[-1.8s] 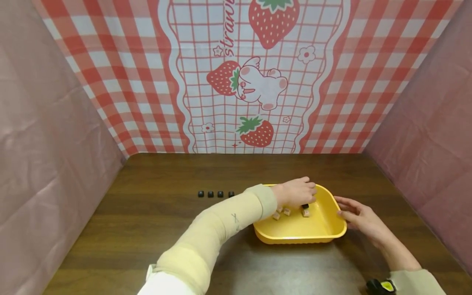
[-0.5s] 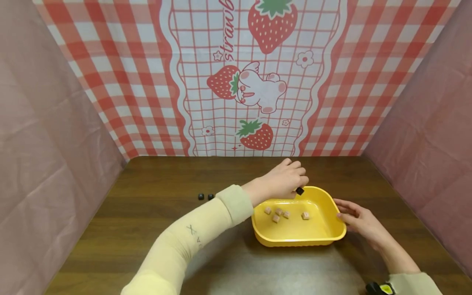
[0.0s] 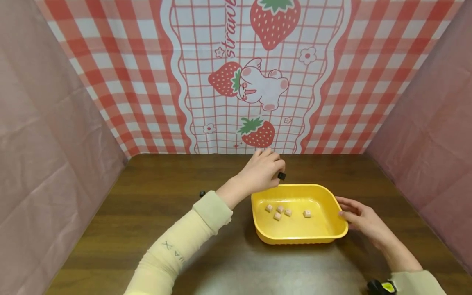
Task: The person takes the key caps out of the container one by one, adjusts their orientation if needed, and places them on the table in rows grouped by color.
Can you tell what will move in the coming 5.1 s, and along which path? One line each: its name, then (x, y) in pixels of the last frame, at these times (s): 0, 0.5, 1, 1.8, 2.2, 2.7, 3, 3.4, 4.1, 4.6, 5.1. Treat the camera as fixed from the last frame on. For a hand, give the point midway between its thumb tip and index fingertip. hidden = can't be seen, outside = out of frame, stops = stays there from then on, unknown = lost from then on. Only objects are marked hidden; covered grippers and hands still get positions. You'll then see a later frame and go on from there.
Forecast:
black key cap: (281, 175) (258, 176) (234, 178) (204, 183) (196, 188) (194, 192) stops
left hand: (284, 177) (261, 177) (237, 179) (208, 184) (201, 189) (198, 192) (196, 192) (197, 192) (198, 193) (201, 189) (218, 179)

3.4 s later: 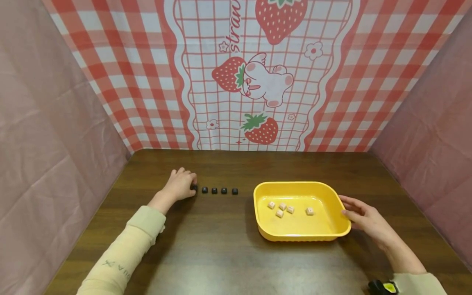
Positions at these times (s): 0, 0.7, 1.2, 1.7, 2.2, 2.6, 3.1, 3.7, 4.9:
left hand: (200, 188) (201, 189) (203, 185) (220, 176) (253, 181) (271, 192) (280, 199) (278, 205) (280, 199)

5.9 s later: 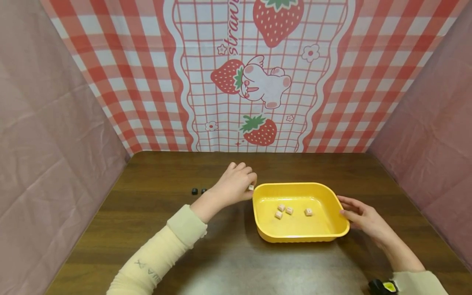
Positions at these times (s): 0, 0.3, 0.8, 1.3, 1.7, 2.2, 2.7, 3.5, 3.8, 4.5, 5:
pale pink key cap: (251, 188) (241, 190) (237, 197) (236, 200) stops
left hand: (255, 188) (246, 192) (242, 198) (240, 201) (240, 201) (242, 196) (254, 189) (282, 212) stops

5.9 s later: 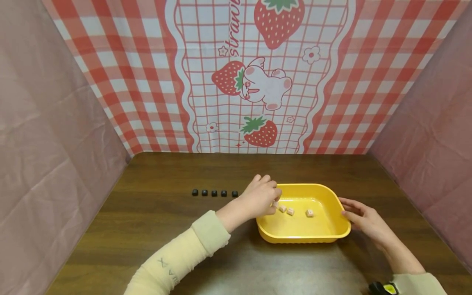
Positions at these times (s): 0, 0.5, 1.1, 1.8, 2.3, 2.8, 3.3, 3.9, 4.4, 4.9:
pale pink key cap: (274, 204) (262, 196) (242, 194) (226, 199) (224, 202) stops
left hand: (279, 205) (266, 198) (246, 195) (231, 199) (228, 201) (228, 201) (232, 194) (254, 192) (270, 193) (283, 198)

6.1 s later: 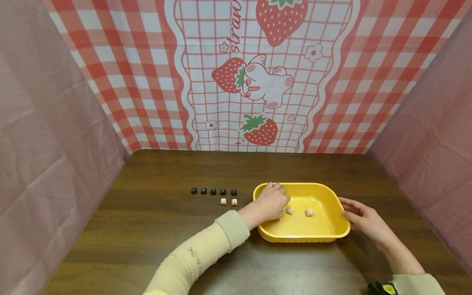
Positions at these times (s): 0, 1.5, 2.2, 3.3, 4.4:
pale pink key cap: (284, 209) (270, 200) (241, 194) (213, 200) hidden
left hand: (288, 207) (274, 198) (245, 195) (217, 200) (222, 194)

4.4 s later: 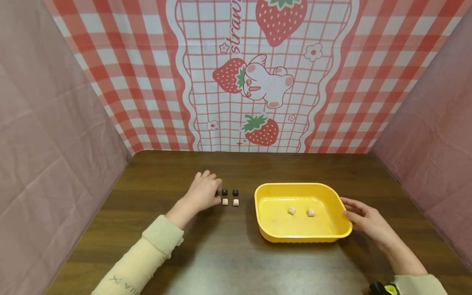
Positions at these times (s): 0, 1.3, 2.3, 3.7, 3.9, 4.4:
left hand: (223, 194) (273, 186) (299, 202) (295, 210) (293, 208) (287, 205)

